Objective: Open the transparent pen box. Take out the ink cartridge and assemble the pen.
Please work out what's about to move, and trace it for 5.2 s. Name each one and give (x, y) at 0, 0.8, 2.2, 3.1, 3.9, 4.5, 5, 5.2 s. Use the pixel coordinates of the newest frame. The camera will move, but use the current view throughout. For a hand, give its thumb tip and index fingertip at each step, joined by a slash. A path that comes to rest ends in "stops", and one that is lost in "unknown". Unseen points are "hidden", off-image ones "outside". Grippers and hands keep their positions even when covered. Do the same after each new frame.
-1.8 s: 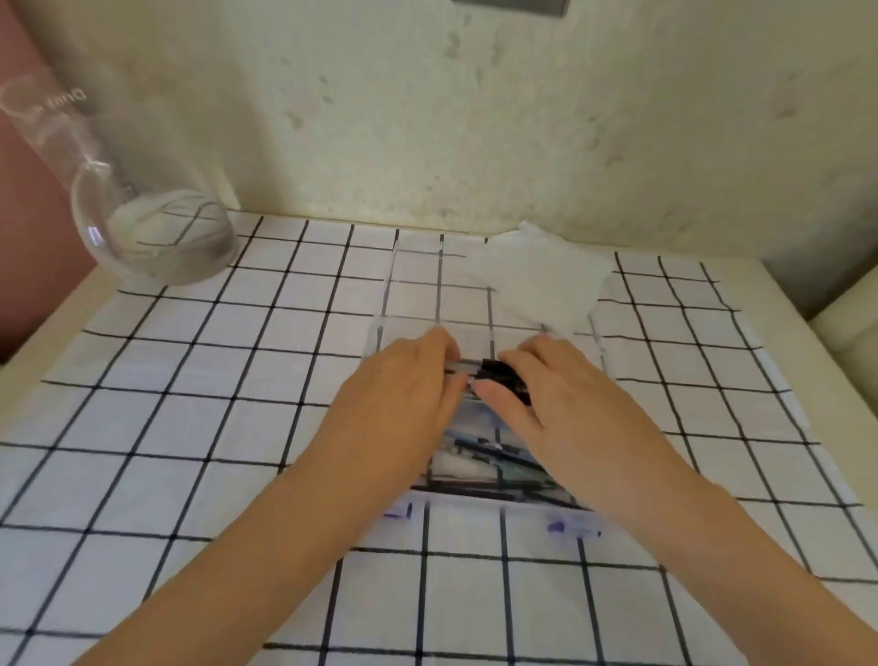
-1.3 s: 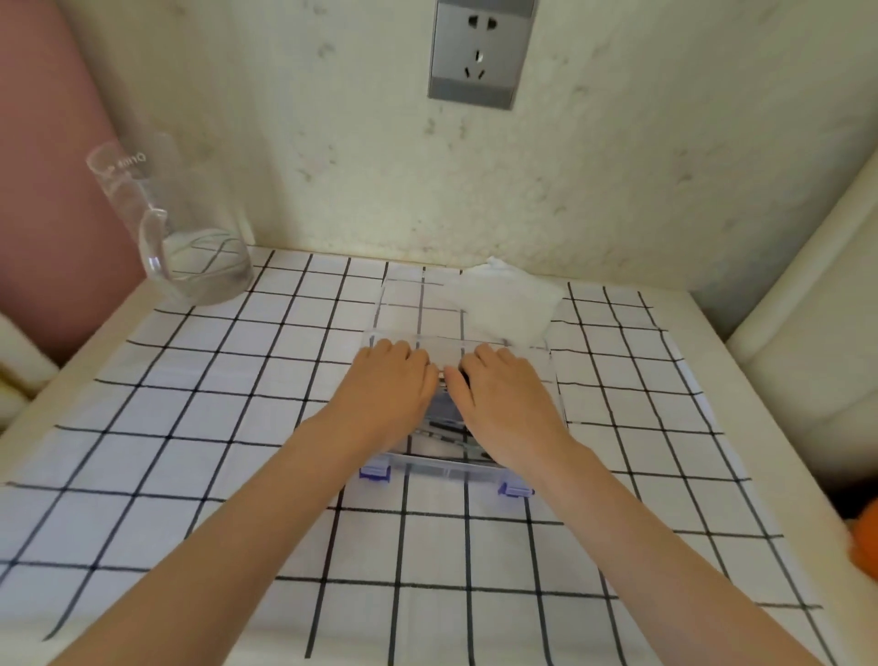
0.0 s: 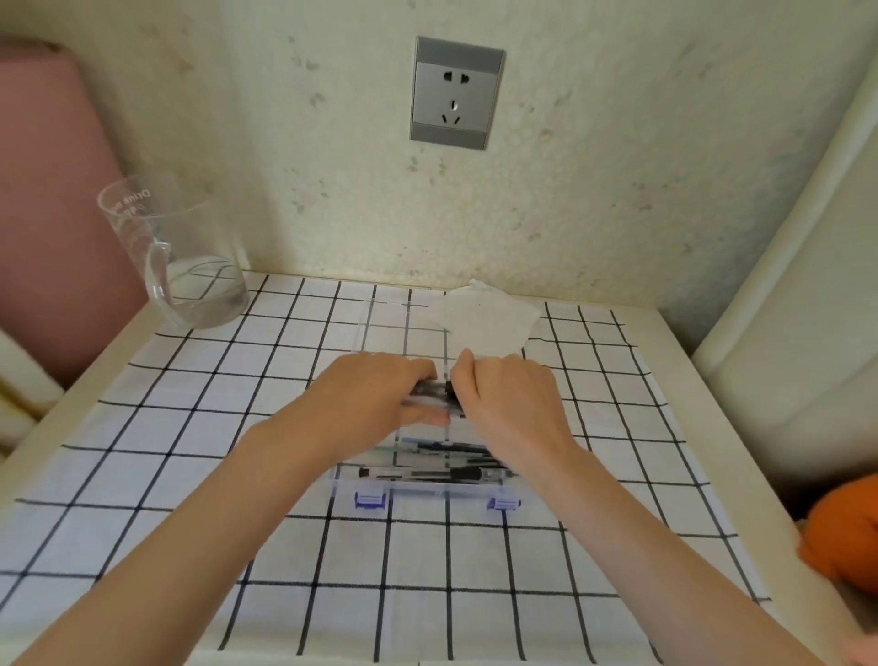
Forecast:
bunch of black gel pens: (432, 394) (424, 567) outside stops
clear gel pen with black grip: hidden hidden (412, 568) (423, 569) (355, 552) (397, 562) (424, 578) (424, 578)
clear pen cap with black clip: hidden hidden hidden (484, 560) (556, 547) (528, 599) stops
small silver pen nose cone: hidden hidden hidden hidden (406, 535) (454, 548) (469, 569) (474, 569)
left hand: (459, 414)/(432, 393) (418, 625)/(424, 530) (466, 598)/(471, 554) (447, 576)/(469, 540) (384, 542)/(411, 548) (429, 559)/(450, 546) (446, 586)/(464, 558) (447, 590)/(462, 556)
right hand: (463, 348)/(468, 379) (461, 452)/(457, 445) (467, 587)/(449, 602) (466, 566)/(456, 564) (547, 554)/(535, 544) (523, 576)/(512, 564) (461, 583)/(463, 585) (467, 590)/(470, 548)

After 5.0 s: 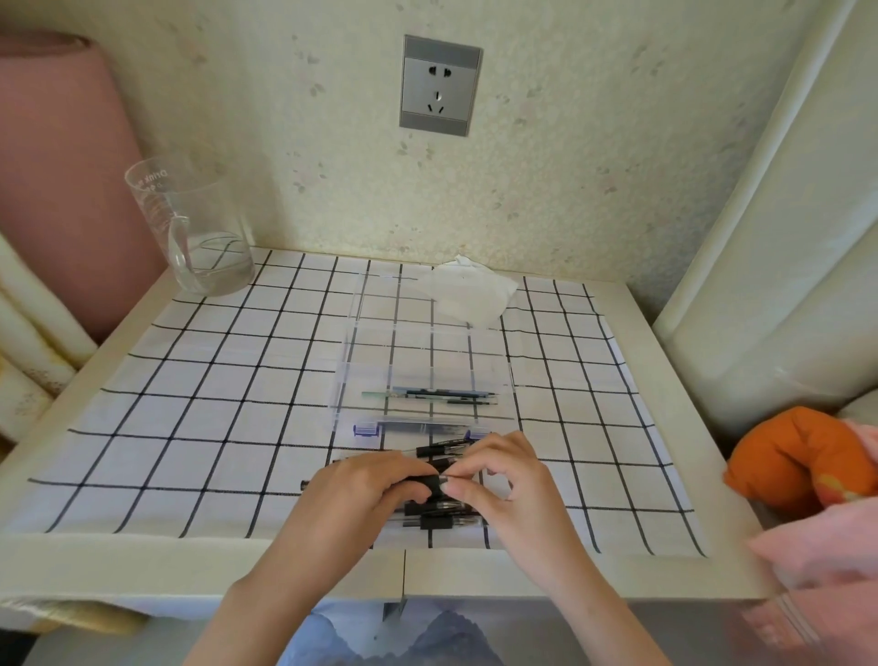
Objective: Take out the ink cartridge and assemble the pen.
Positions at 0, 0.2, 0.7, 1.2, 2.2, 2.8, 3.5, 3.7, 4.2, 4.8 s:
clear gel pen with black grip: (409, 481) (409, 479) (411, 480) (412, 481) (409, 475) (399, 476) (379, 470) (365, 464) (389, 475) (393, 475)
small silver pen nose cone: (446, 479) (450, 477) (449, 479) (450, 480) (467, 474) (496, 470) (516, 473) stops
black ink cartridge: hidden hidden hidden hidden hidden hidden (487, 473) (546, 456) (525, 467) (525, 467)
left hand: (426, 484)/(442, 469) (426, 485)/(440, 468) (430, 488)/(442, 467) (430, 490)/(442, 471) (430, 483)/(440, 463) (423, 482)/(430, 465) (405, 479)/(414, 464) (391, 471)/(399, 459) (416, 481)/(423, 465) (419, 478)/(427, 466)
right hand: (438, 485)/(440, 483) (442, 485)/(445, 458) (444, 483)/(446, 474) (448, 481)/(446, 477) (459, 481)/(459, 472) (492, 475)/(485, 467) (535, 478)/(534, 474) (575, 471)/(572, 466) (557, 469)/(554, 450) (491, 385)/(469, 386)

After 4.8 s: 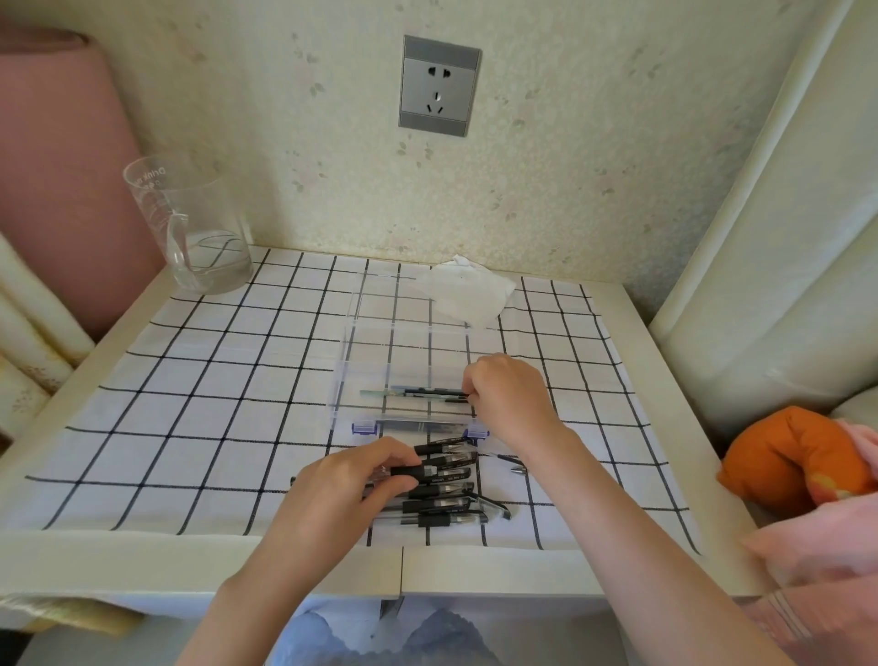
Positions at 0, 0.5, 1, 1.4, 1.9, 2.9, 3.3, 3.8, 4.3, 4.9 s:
clear gel pen with black grip: (391, 472) (390, 471) (379, 458) (360, 440) (355, 447) (394, 466) (395, 466) (396, 469) stops
small silver pen nose cone: (519, 471) (519, 471) (519, 471) (519, 471) (519, 471) (518, 471) (518, 470) (500, 471) (475, 456) (457, 465)
pale translucent ink cartridge: hidden (454, 404) (438, 388) (444, 436) (444, 440) (442, 465) hidden hidden hidden hidden
left hand: (417, 476)/(425, 463) (416, 474)/(423, 458) (406, 463)/(425, 441) (376, 443)/(394, 424) (376, 454)/(399, 434) (415, 478)/(433, 460) (417, 475)/(432, 467) (420, 477)/(436, 466) stops
right hand: (489, 384)/(467, 385) (476, 389)/(460, 392) (474, 408)/(469, 402) (486, 460)/(479, 448) (491, 452)/(485, 444) (448, 470)/(440, 437) (517, 474)/(515, 470) (501, 473)/(492, 463) (469, 463)/(470, 453) (455, 475)/(459, 462)

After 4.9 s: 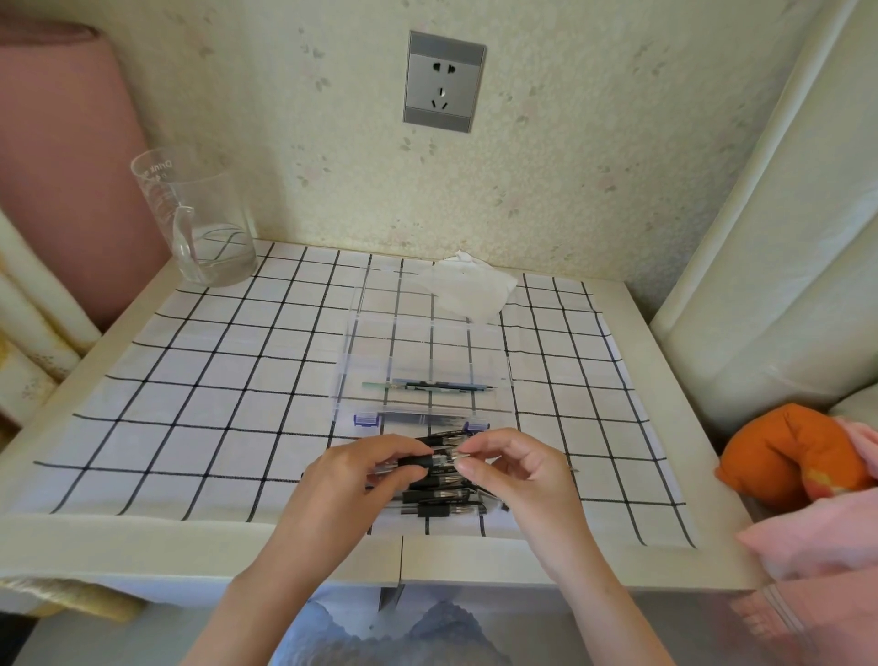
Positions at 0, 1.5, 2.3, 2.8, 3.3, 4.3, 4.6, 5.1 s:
clear gel pen with black grip: (402, 461) (409, 463) (427, 454) (428, 450) (436, 447) (430, 426) stops
clear pen cap with black clip: hidden hidden hidden hidden hidden (495, 492) (498, 386) (466, 384)
small silver pen nose cone: (457, 456) (452, 457) (455, 443) (456, 435) (453, 423) (448, 400) (451, 400) (455, 403)
left hand: (422, 472)/(438, 460) (428, 471)/(441, 450) (454, 459)/(469, 439) (441, 453)/(456, 445) (449, 445)/(467, 447) (438, 426)/(452, 427) (441, 427)/(452, 419) (444, 429)/(456, 420)
right hand: (455, 465)/(459, 453) (456, 439)/(445, 453) (462, 435)/(458, 435) (459, 437)/(445, 429) (449, 427)/(448, 428) (482, 500)/(485, 494) (516, 388)/(499, 383) (463, 376)/(459, 370)

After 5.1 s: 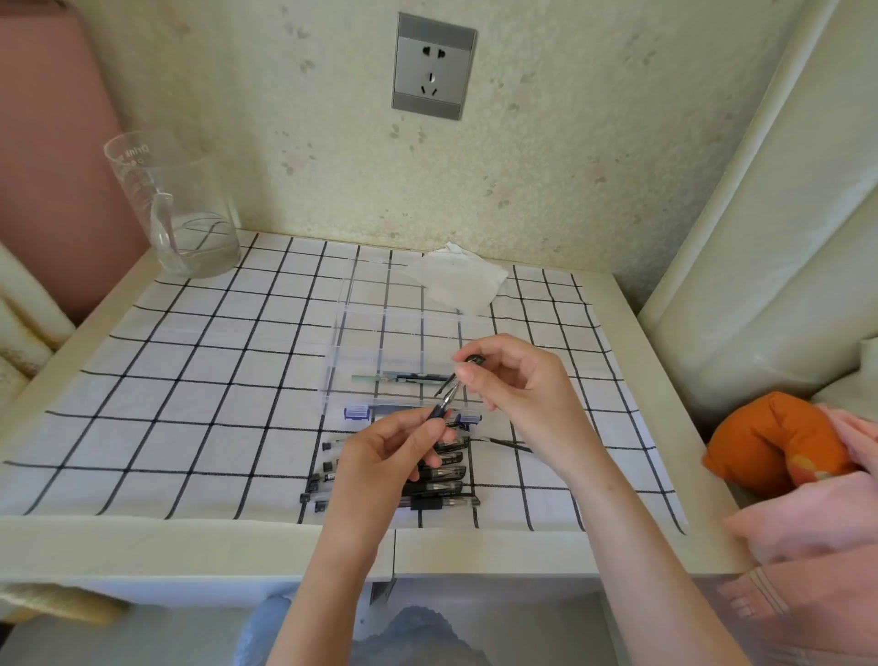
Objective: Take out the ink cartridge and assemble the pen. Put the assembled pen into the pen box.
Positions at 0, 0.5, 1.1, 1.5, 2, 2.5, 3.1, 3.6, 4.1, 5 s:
clear gel pen with black grip: (429, 417) (431, 417) (478, 315) (395, 347) stops
clear pen cap with black clip: (461, 373) (450, 392) (535, 305) hidden hidden hidden hidden hidden hidden hidden
clear gel pen with black grip: hidden hidden hidden hidden (417, 450) (414, 452) (414, 432) (415, 439) (408, 416) (420, 426)
clear pen cap with black clip: hidden hidden hidden hidden hidden (445, 443) (450, 410) (444, 416) (473, 461) hidden
small silver pen nose cone: hidden hidden hidden hidden hidden hidden hidden hidden (429, 397) (450, 407)
left hand: (437, 421)/(449, 411) (434, 422)/(452, 431) (388, 405)/(376, 371) (418, 435)/(431, 414) (407, 449)/(425, 422) (424, 459)/(433, 430) (446, 424)/(462, 425) (457, 432)/(459, 407) (417, 418)/(425, 413) (440, 429)/(448, 418)
right hand: (456, 367)/(453, 361) (441, 389)/(434, 388) (538, 301)/(529, 297) (458, 326)/(448, 311) (435, 458)/(433, 450) (445, 439)/(445, 448) (444, 405)/(440, 408) (447, 402)/(444, 405) (483, 474)/(485, 473) (437, 412)/(441, 417)

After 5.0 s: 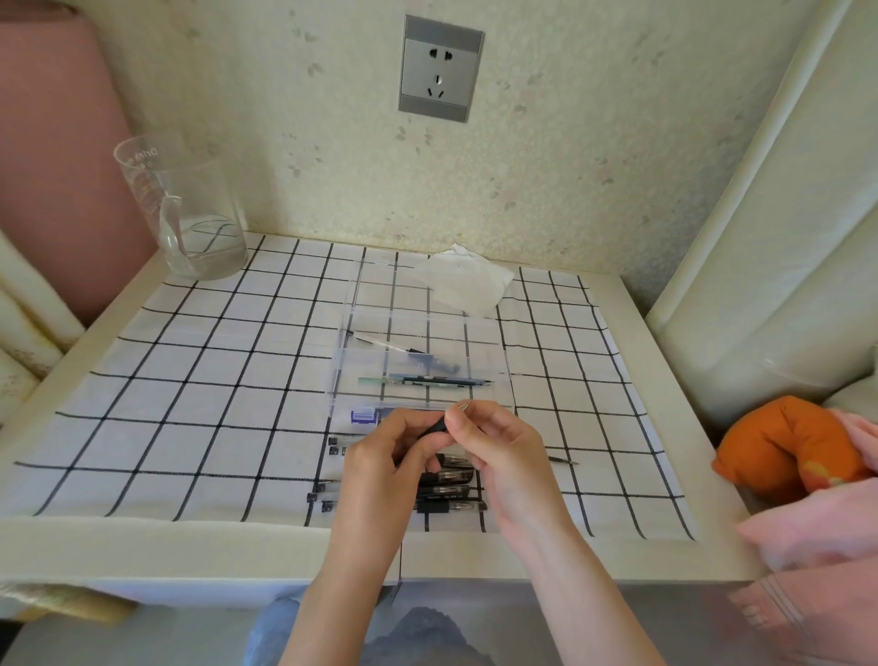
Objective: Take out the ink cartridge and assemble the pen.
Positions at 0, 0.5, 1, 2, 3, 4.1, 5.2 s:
clear gel pen with black grip: (427, 430) (432, 429) (433, 428) (430, 427) (432, 428) (436, 435) (402, 431)
small silver pen nose cone: (457, 411) (457, 413) (458, 414) (455, 409) (463, 410) (487, 486) hidden
left hand: (447, 433)/(456, 422) (446, 429)/(458, 418) (447, 431)/(457, 417) (446, 430)/(456, 416) (449, 434)/(457, 420) (454, 439)/(459, 427) (422, 432)/(421, 418)
right hand: (444, 416)/(448, 420) (446, 404)/(437, 402) (448, 409)/(444, 408) (454, 411)/(440, 403) (467, 406)/(455, 398) (491, 477)/(487, 465) (556, 430)/(552, 428)

